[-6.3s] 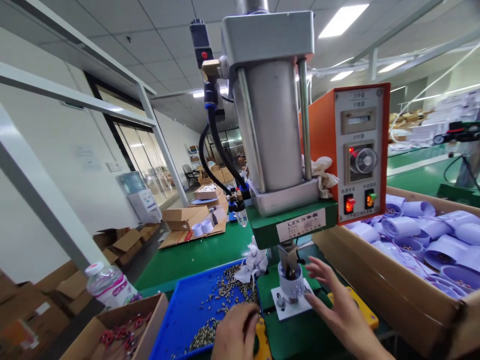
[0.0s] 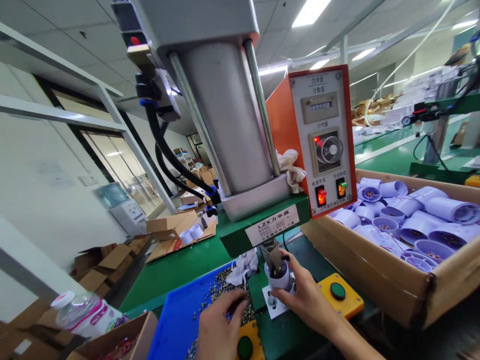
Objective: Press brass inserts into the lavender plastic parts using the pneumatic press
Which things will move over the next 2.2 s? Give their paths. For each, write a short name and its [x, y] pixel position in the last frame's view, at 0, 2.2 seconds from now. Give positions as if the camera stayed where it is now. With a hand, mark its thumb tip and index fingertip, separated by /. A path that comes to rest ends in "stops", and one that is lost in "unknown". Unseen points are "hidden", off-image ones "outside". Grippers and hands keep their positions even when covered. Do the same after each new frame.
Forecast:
left hand: [243, 301]/[247, 298] [240, 313]/[249, 311]
right hand: [277, 289]/[276, 251] [296, 282]/[296, 250]

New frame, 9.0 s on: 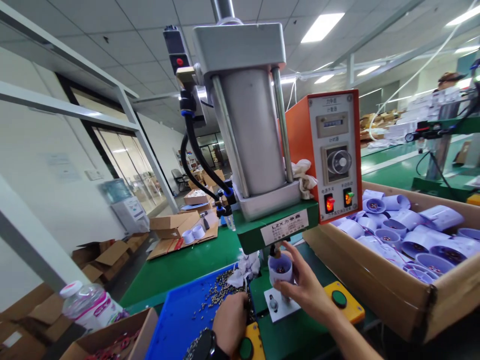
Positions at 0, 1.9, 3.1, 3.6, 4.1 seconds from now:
left hand: [241, 310]/[251, 312] [243, 298]/[246, 301] unknown

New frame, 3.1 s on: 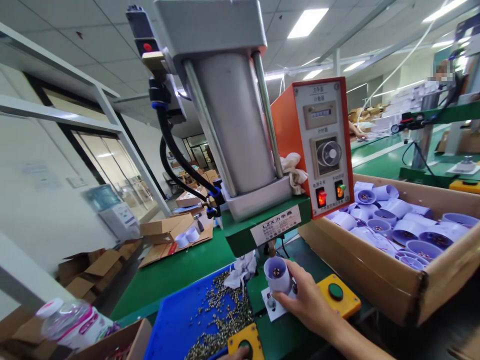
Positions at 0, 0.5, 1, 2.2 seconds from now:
right hand: [277, 290]/[273, 264] [329, 295]/[324, 280] [304, 292]/[304, 261] [285, 294]/[277, 256]

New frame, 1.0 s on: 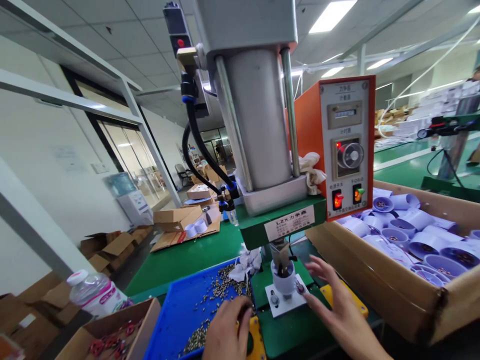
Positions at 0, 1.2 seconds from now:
left hand: [249, 301]/[254, 301] [289, 268]/[284, 268]
right hand: [309, 293]/[311, 262] [289, 292]/[284, 254]

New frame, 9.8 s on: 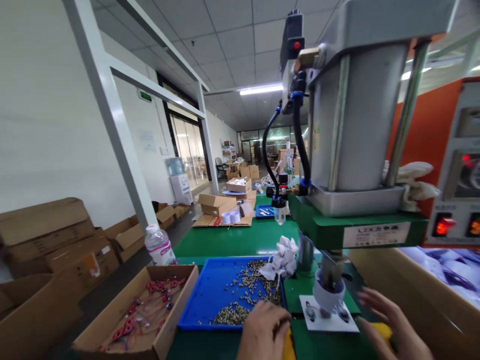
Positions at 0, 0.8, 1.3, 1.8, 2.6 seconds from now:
lavender plastic cup: [329, 293] [324, 282] [331, 285] stops

